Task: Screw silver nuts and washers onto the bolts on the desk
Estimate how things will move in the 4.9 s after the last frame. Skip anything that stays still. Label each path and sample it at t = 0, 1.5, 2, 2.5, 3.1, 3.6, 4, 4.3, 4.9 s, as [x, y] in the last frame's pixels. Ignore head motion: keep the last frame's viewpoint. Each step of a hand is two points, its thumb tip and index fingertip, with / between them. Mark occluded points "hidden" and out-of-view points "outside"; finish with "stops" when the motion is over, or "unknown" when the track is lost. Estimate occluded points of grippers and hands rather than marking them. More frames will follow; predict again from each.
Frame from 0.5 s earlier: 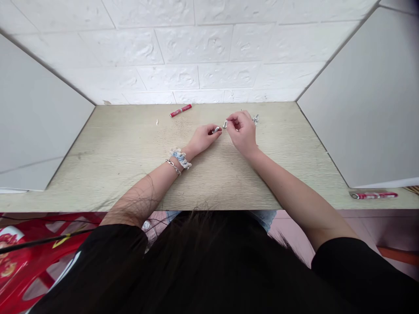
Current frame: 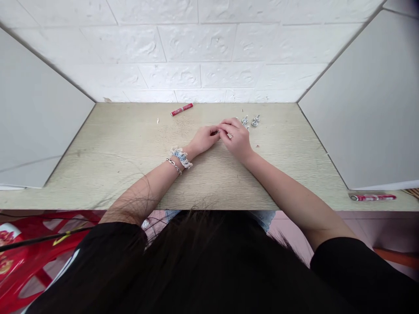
silver nut: hidden hidden hidden hidden hidden hidden [232, 160] [232, 160] [227, 144]
right hand: [221, 129]/[213, 130] [237, 111]/[236, 92] unknown

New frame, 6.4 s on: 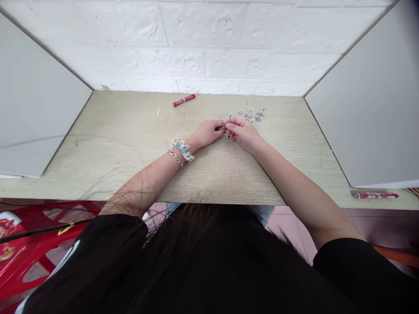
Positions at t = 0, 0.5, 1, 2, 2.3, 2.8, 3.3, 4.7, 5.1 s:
right hand: [224, 125]/[225, 125] [220, 120]/[226, 123] [223, 127]/[225, 124] [221, 121]/[232, 131] [226, 115]/[233, 132] [225, 128]/[226, 125] [225, 127]/[226, 128] [226, 131]/[227, 130] [226, 131]/[227, 131]

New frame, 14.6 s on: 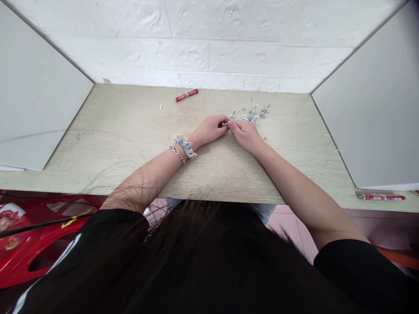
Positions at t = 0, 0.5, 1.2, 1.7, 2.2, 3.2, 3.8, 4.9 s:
right hand: [225, 118]/[233, 132] [225, 128]/[231, 134] [229, 126]/[225, 121] [226, 122]/[229, 124] [228, 114]/[236, 129] [230, 120]/[234, 126] [229, 126]/[230, 128] [228, 128]/[230, 129]

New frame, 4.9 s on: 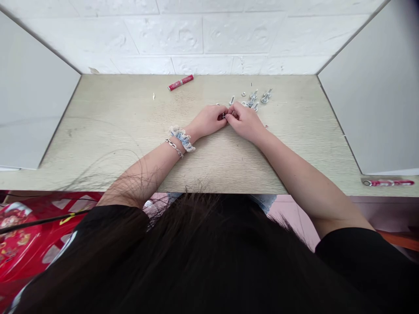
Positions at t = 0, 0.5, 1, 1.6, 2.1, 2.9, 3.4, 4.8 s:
left hand: [223, 121]/[226, 124] [224, 120]/[226, 123] [226, 115]/[228, 118] [226, 113]/[226, 117] [226, 114]/[226, 116] [223, 118]/[226, 121] [223, 119]/[227, 121] [224, 115]/[226, 115]
right hand: [227, 117]/[229, 118] [225, 116]/[228, 117] [227, 112]/[225, 110] [226, 113]/[224, 109] [226, 111]/[224, 110] [226, 114]/[228, 118] [226, 115]/[228, 119] [225, 114]/[224, 112]

